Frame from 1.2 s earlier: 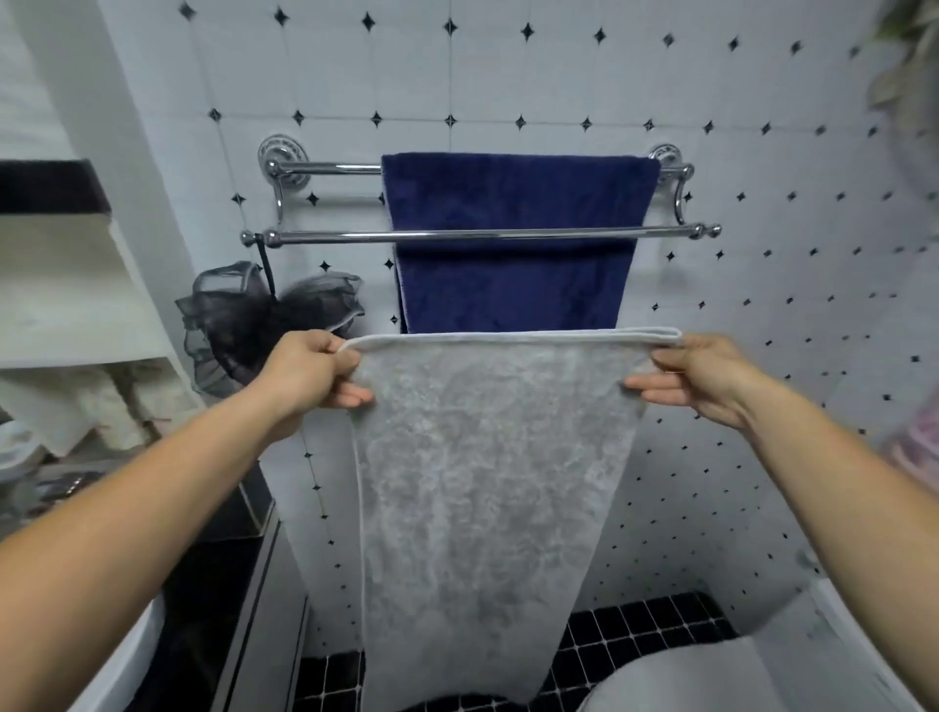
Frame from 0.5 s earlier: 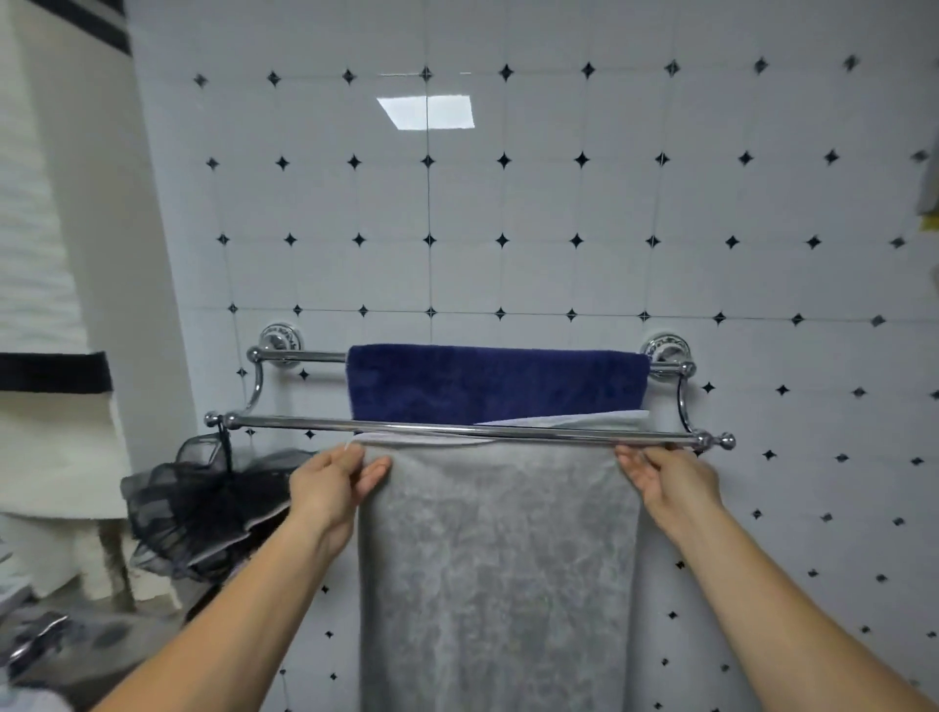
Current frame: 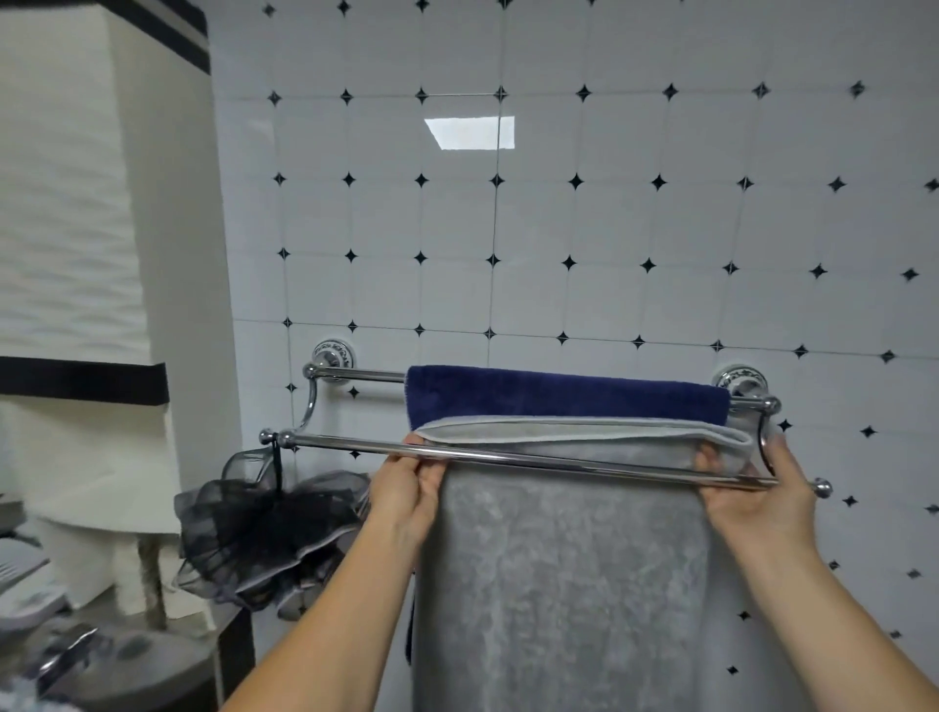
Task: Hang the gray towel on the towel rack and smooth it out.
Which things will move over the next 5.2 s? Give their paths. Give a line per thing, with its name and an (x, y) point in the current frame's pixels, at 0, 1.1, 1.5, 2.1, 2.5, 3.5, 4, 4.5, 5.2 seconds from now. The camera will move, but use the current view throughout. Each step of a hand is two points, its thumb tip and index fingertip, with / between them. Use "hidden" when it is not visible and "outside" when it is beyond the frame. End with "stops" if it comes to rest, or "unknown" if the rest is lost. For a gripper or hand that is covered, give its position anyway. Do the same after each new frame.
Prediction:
gray towel: (560, 573) (545, 604) (545, 627) (550, 625) (556, 630) (545, 620) (554, 625) (564, 637) (567, 628)
left hand: (429, 444)/(430, 422) (442, 441)/(416, 462) (443, 465)/(431, 482) (419, 663)/(420, 676) outside (429, 443)/(420, 439) (441, 454)/(428, 480) (428, 529)/(413, 547) (455, 461)/(450, 467)
right hand: (760, 426)/(731, 426) (702, 461)/(702, 479) (724, 506)/(719, 535) outside outside (706, 487)/(701, 494) (700, 490)/(705, 493) (727, 510)/(700, 502) (721, 477)/(695, 467)

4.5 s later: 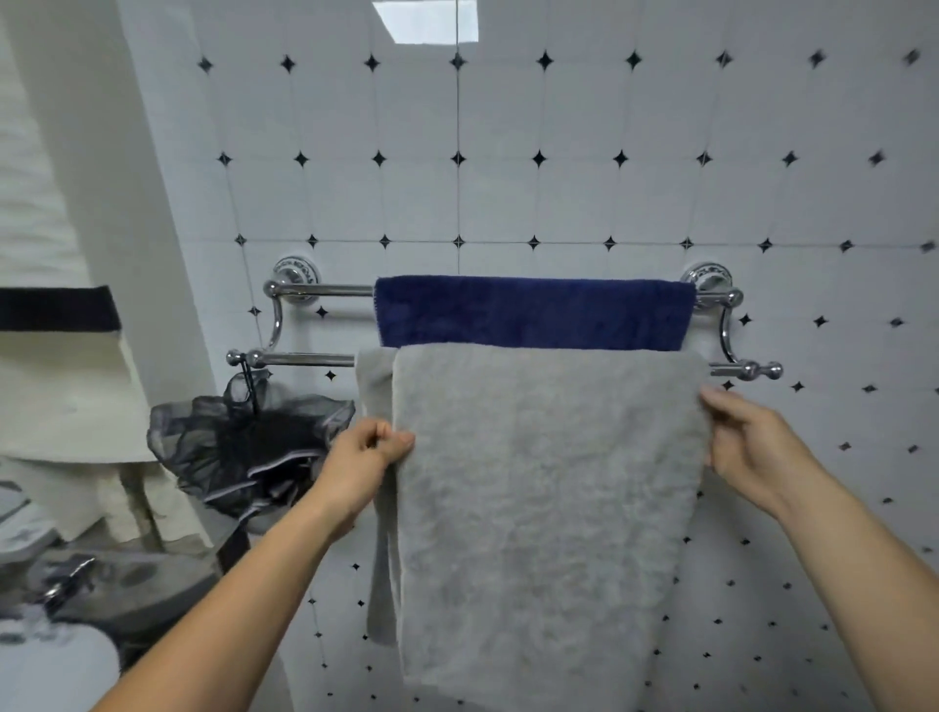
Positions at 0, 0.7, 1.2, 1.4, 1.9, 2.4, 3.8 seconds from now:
gray towel: (540, 514) (543, 506) (536, 503) (531, 504) (517, 498) (507, 506) (511, 512)
left hand: (409, 433)/(395, 449) (431, 366)/(426, 373) (396, 336)/(385, 354) (395, 335)/(385, 355) (369, 337)/(358, 358) (384, 359)/(366, 368) (389, 358)/(393, 339)
right hand: (690, 394)/(665, 390) (685, 365)/(661, 359) (691, 372)/(672, 367) (696, 365)/(664, 372) (696, 379)/(728, 378) (666, 367)/(682, 378) (663, 376)/(659, 355)

